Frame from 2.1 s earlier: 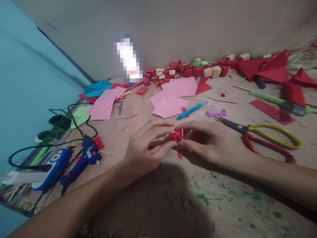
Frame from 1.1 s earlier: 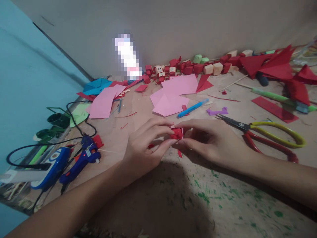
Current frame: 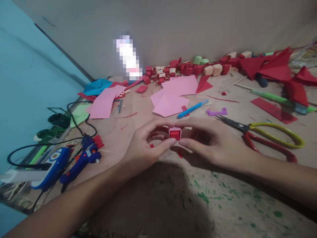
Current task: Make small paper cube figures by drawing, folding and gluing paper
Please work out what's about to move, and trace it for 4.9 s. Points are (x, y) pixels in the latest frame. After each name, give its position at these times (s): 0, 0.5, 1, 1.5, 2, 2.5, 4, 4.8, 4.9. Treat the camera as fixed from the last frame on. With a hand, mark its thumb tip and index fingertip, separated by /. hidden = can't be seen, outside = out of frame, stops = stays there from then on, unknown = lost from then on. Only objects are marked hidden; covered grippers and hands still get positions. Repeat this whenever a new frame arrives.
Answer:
small pink and red paper cube figure: (175, 134) (176, 134) (177, 136) (176, 135) (169, 129) (173, 134) (169, 132) (146, 102) (144, 100)
left hand: (175, 139)/(176, 127) (176, 139)/(178, 129) (174, 140)/(179, 132) (172, 139)/(180, 131) (168, 132)/(173, 125) (173, 141)/(174, 130) (166, 129)/(169, 118) (141, 97)/(145, 98) (140, 92)/(144, 95)
right hand: (178, 139)/(168, 124) (180, 137)/(172, 129) (181, 140)/(173, 132) (180, 140)/(172, 130) (184, 134)/(173, 126) (180, 134)/(169, 126) (180, 136)/(178, 144) (184, 134)/(188, 148) (185, 134)/(190, 148)

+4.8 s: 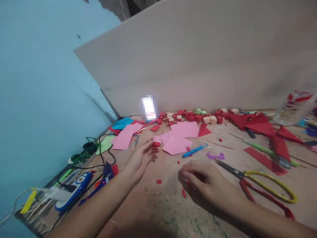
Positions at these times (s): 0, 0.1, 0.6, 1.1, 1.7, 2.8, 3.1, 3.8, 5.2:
small pink and red paper cube figure: (157, 141) (155, 138) (161, 116) (163, 118) (165, 121) stops
creased pink paper square: (177, 145) (177, 145) (177, 145) (177, 145) (181, 147) (178, 166) (180, 168) (183, 168) (183, 180)
left hand: (155, 139)/(157, 140) (154, 135)/(156, 137) (163, 113)/(162, 114) unknown
right hand: (184, 172)/(188, 185) (185, 173)/(189, 186) (189, 175)/(193, 190) (189, 177)/(192, 189) (189, 178)/(192, 192) (182, 166)/(191, 182) (182, 166)/(186, 178) (187, 161)/(186, 169) (182, 172)/(183, 182)

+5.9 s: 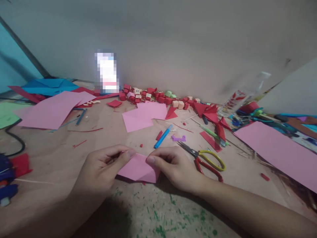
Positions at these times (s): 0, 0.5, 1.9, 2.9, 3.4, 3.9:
creased pink paper square: (139, 167) (136, 161) (151, 154) (147, 149) (146, 156) (148, 157)
left hand: (136, 151)/(138, 159) (130, 146)/(131, 154) (145, 164)/(146, 146) (137, 146)/(133, 140) (129, 142)/(133, 141) (135, 146)/(136, 149)
right hand: (147, 159)/(146, 169) (150, 150)/(150, 161) (160, 146)/(156, 162) (156, 150)/(155, 156) (163, 151)/(149, 148) (162, 145)/(152, 147)

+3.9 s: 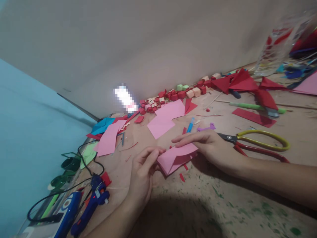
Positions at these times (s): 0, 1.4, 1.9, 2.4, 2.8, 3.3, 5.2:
creased pink paper square: (176, 157) (178, 161) (170, 151) (179, 155) (177, 154) (178, 149) (178, 159)
left hand: (160, 151)/(164, 153) (169, 154)/(164, 148) (159, 147)/(156, 145) (165, 159)/(165, 147) (162, 150)/(165, 150) (176, 169)/(178, 160) (172, 155)/(175, 163)
right hand: (186, 143)/(175, 147) (177, 147)/(179, 154) (178, 158)/(168, 132) (184, 152)/(178, 149) (179, 148)/(181, 150) (180, 145)/(182, 148) (173, 153)/(175, 161)

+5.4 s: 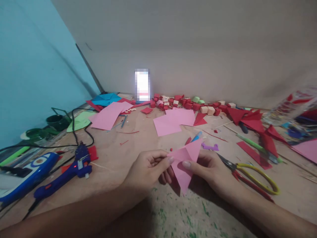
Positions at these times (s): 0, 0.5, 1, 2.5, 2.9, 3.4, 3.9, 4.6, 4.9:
creased pink paper square: (184, 164) (185, 164) (185, 168) (176, 153) (175, 152) (175, 149) (177, 152) (178, 155) (178, 155)
left hand: (178, 158)/(174, 168) (177, 159)/(176, 170) (179, 161)/(177, 171) (169, 151)/(167, 164) (167, 149)/(165, 162) (174, 158)/(172, 159) (177, 161)/(175, 163) (170, 152)/(166, 148) (168, 150)/(165, 145)
right hand: (181, 162)/(179, 168) (182, 162)/(179, 170) (183, 156)/(178, 172) (180, 162)/(179, 177) (178, 162)/(174, 173) (182, 156)/(176, 139) (183, 152)/(176, 148) (184, 154)/(182, 156) (185, 154)/(183, 154)

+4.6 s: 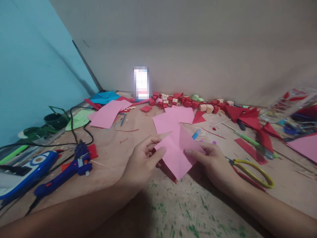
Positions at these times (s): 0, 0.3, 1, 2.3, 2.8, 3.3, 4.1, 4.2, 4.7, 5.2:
creased pink paper square: (178, 152) (178, 151) (176, 162) (173, 161) (186, 155) (186, 154) (171, 148) (170, 144) (175, 158) (173, 157)
left hand: (170, 148)/(166, 145) (168, 147)/(165, 142) (168, 148)/(166, 138) (168, 144)/(166, 149) (169, 160)/(174, 148) (173, 164)/(176, 164) (173, 154)/(165, 153) (174, 154)/(166, 155) (178, 159)/(175, 157) (182, 158)/(183, 167)
right hand: (184, 151)/(181, 153) (184, 151)/(183, 151) (181, 154)/(181, 155) (178, 170)/(172, 142) (196, 140)/(181, 133) unknown

